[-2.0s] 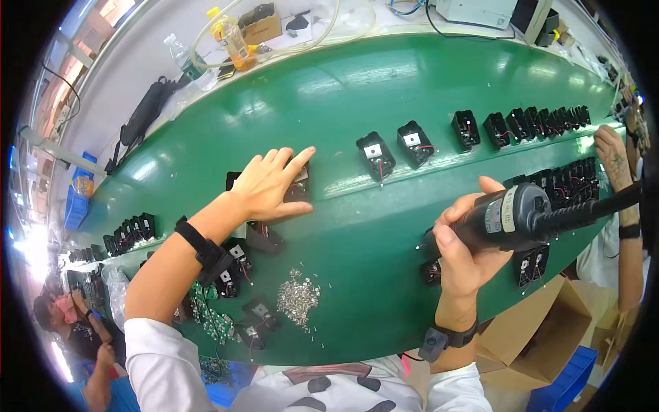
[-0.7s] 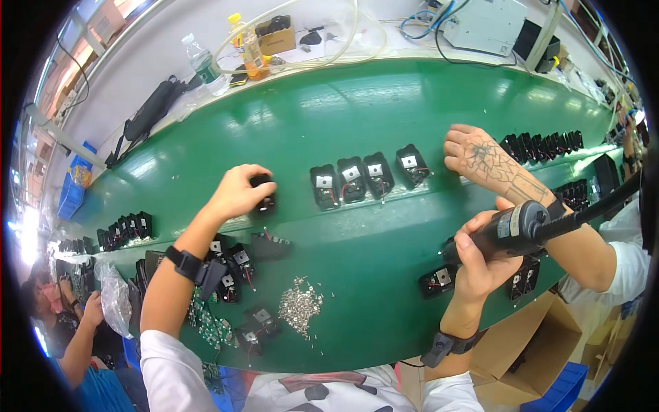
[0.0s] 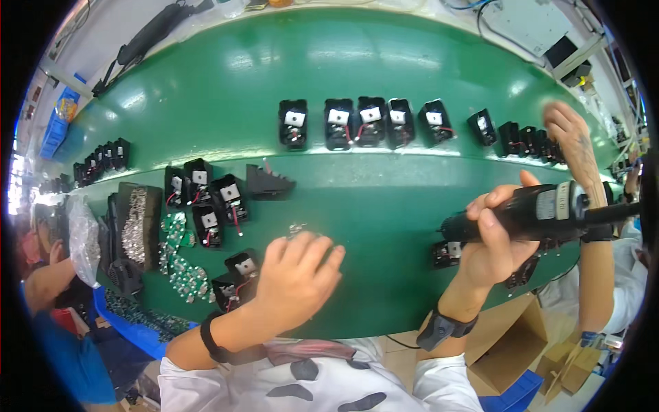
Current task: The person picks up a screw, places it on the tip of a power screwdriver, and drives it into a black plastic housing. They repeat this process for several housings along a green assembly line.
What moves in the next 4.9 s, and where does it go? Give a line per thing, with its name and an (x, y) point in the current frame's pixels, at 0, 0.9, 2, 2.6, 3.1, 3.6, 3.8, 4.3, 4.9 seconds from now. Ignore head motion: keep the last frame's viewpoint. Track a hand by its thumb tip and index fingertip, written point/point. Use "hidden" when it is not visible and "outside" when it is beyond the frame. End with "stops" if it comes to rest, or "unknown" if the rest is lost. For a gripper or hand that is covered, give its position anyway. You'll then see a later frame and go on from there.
black power screwdriver: (520, 214) (504, 242) (304, 155) (308, 60) (290, 74) (282, 65) (317, 165) (460, 319) (454, 298)
black plastic housing: (293, 124) (293, 124) (293, 124) (279, 130) (273, 128) (272, 128) (250, 122) stops
left hand: (332, 282)/(340, 262) (315, 261)/(319, 257) (264, 217)/(270, 226) (281, 149)/(287, 99) (284, 144)/(283, 116) (281, 147)/(284, 109) (281, 149)/(292, 100) (315, 246)/(320, 237) (314, 216)/(316, 211)
right hand: (487, 212)/(523, 168) (452, 255)/(498, 181) (296, 255)/(359, 104) (280, 96)/(284, 29) (242, 119)/(249, 73) (242, 123)/(240, 56) (288, 240)/(320, 64) (431, 377)/(525, 312) (443, 397)/(565, 301)

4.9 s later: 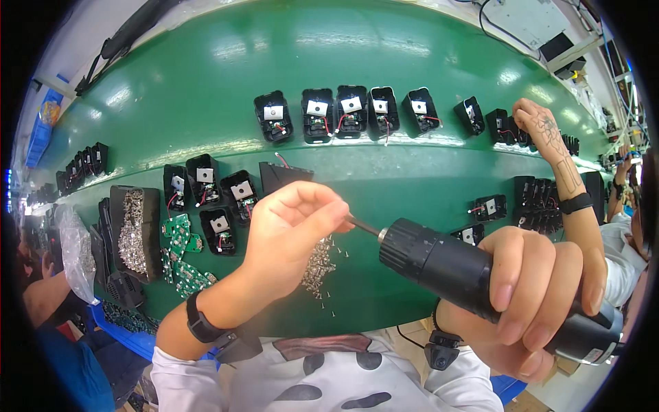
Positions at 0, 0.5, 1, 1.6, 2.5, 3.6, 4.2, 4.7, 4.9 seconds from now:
black power screwdriver: (494, 288) (482, 273) (479, 271) (482, 275) (432, 72) (318, 50) (484, 94) (521, 104) (548, 134)
black plastic housing: (317, 114) (317, 114) (317, 114) (317, 114) (304, 114) hidden (283, 108) stops
small silver screw: (347, 216) (331, 208) (333, 211) (329, 219) hidden hidden hidden hidden hidden
left hand: (340, 212)/(340, 207) (317, 202)/(325, 198) (326, 214)/(328, 193) (320, 226)/(312, 182) (293, 133)/(307, 79) (299, 136)/(302, 104) (313, 260)/(325, 221) (322, 235)/(325, 228) (296, 226)/(291, 219)
right hand: (491, 364)/(572, 289) (505, 366)/(591, 273) (498, 369)/(586, 277) (508, 364)/(589, 267) (370, 91)/(391, 13) (274, 94)/(274, 53) (437, 124)/(451, 58) (495, 149)/(511, 71) (498, 170)/(522, 78)

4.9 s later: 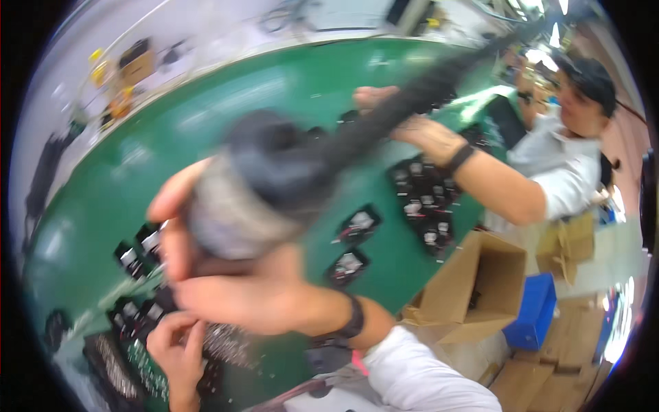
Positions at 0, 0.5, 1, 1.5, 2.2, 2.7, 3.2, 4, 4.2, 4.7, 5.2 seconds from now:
black power screwdriver: (252, 196) (232, 304) (215, 307) (198, 329) (200, 334) (146, 201) (136, 195) (174, 310) (192, 337) (258, 303) (263, 384)
black plastic housing: (168, 229) (168, 229) (168, 229) (168, 229) (168, 229) (163, 233) (168, 234) (143, 246) stops
small silver screw: hidden (201, 308) (198, 306) (201, 305) (146, 314) hidden hidden hidden hidden hidden hidden
left hand: (198, 327)/(190, 324) (191, 307)/(190, 307) (181, 296)/(197, 301) (182, 291)/(202, 302) (191, 301)/(230, 311) (173, 255)/(149, 214) (171, 250)/(158, 223) (183, 274)/(162, 248) (221, 323)/(217, 311) (224, 315)/(217, 309) (241, 328)/(235, 324)
right hand: (181, 287)/(163, 204) (266, 362)/(262, 217) (242, 375)/(242, 233) (219, 399)/(220, 287) (220, 398)/(224, 317) (138, 232)/(121, 175) (133, 237)/(111, 205) (172, 328)/(140, 236) (230, 379)/(171, 310) (302, 352)/(301, 252) outside

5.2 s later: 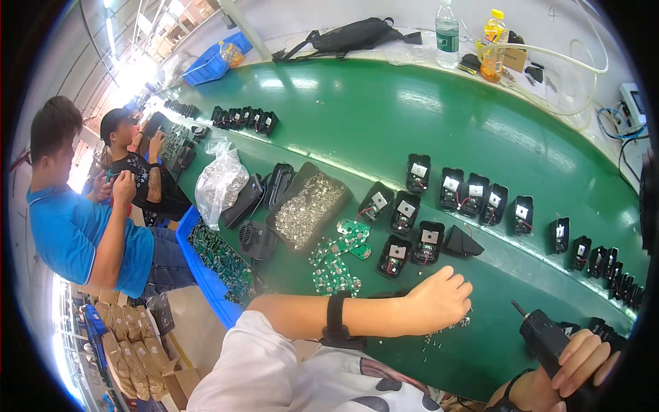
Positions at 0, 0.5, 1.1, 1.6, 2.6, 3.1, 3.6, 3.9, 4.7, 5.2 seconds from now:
black power screwdriver: (561, 360) (567, 358) (573, 358) (569, 359) (577, 316) (567, 192) (554, 181) (551, 179) (538, 155) (578, 310)
black plastic housing: (494, 204) (494, 204) (494, 204) (494, 204) (494, 204) (494, 204) (479, 199) (478, 198) (472, 191) (461, 183)
small silver screw: hidden hidden (473, 303) (479, 308) (507, 269) hidden hidden hidden hidden hidden
left hand: (450, 310)/(451, 303) (466, 308)/(466, 302) (470, 304)/(477, 303) (472, 307)/(478, 309) (488, 275)/(502, 232) (468, 219)/(495, 174) (467, 217)/(488, 181) (468, 216)/(487, 179) (466, 206)/(480, 164) (459, 289)/(460, 283)

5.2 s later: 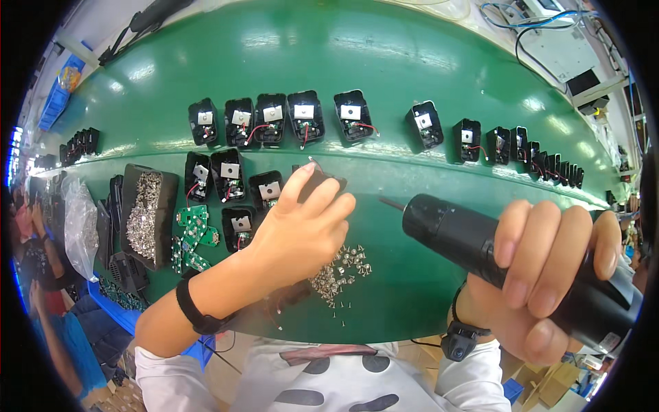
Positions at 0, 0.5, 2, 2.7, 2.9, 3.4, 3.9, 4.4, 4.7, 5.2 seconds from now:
black power screwdriver: (515, 263) (530, 238) (429, 71) (444, 114) (504, 225) (530, 250) (537, 250) (516, 309) (508, 312) (509, 287)
black plastic housing: (353, 115) (353, 115) (340, 112) (324, 106) stops
black plastic housing: (319, 180) (319, 180) (319, 180) (319, 180) (319, 180) (366, 191) (396, 187) stops
small silver screw: hidden hidden hidden hidden hidden hidden hidden (382, 257) (389, 271) (390, 232)
left hand: (333, 235)/(331, 227) (346, 191)/(349, 181) (336, 141)/(336, 96) (332, 131)/(325, 85) (322, 187)/(329, 139) (331, 194)/(350, 185) (354, 275)/(362, 258) (377, 265)/(381, 255) (376, 263)/(385, 261) (380, 262)/(395, 264)
right hand: (518, 338)/(604, 244) (559, 306)/(607, 219) (412, 90)/(422, 20) (462, 142)/(461, 40) (497, 271)/(539, 187) (489, 264)/(522, 214) (501, 264)/(531, 209) (525, 367)/(574, 323) (520, 374)/(570, 331) (524, 353)/(583, 294)

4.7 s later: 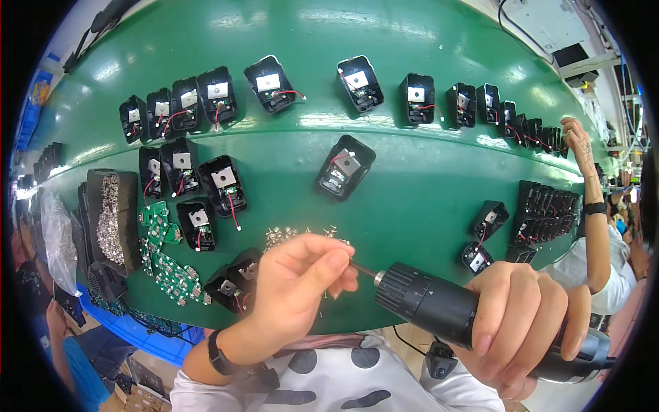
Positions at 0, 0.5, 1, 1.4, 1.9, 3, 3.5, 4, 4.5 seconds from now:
black power screwdriver: (489, 319) (490, 293) (528, 151) (474, 46) (458, 41) (451, 44) (458, 48) (450, 51) (432, 48)
black plastic housing: (360, 84) (360, 84) (360, 84) (363, 90) (363, 93) (356, 94) (354, 94) (344, 96) (342, 98)
small silver screw: (350, 262) (335, 224) (363, 95) hidden hidden hidden hidden hidden hidden
left hand: (333, 254)/(345, 250) (334, 255)/(356, 254) (347, 112)/(347, 62) (351, 120)/(350, 71) (350, 121)/(348, 81) (352, 115)/(347, 76) (349, 115)/(347, 77) (342, 117)/(342, 76) (341, 119)/(338, 82)
right hand: (500, 396)/(564, 347) (504, 378)/(585, 311) (529, 238)/(597, 103) (467, 77)/outside (456, 72)/outside (437, 76)/outside (442, 82)/outside (431, 86)/(437, 3) (403, 79)/(413, 11)

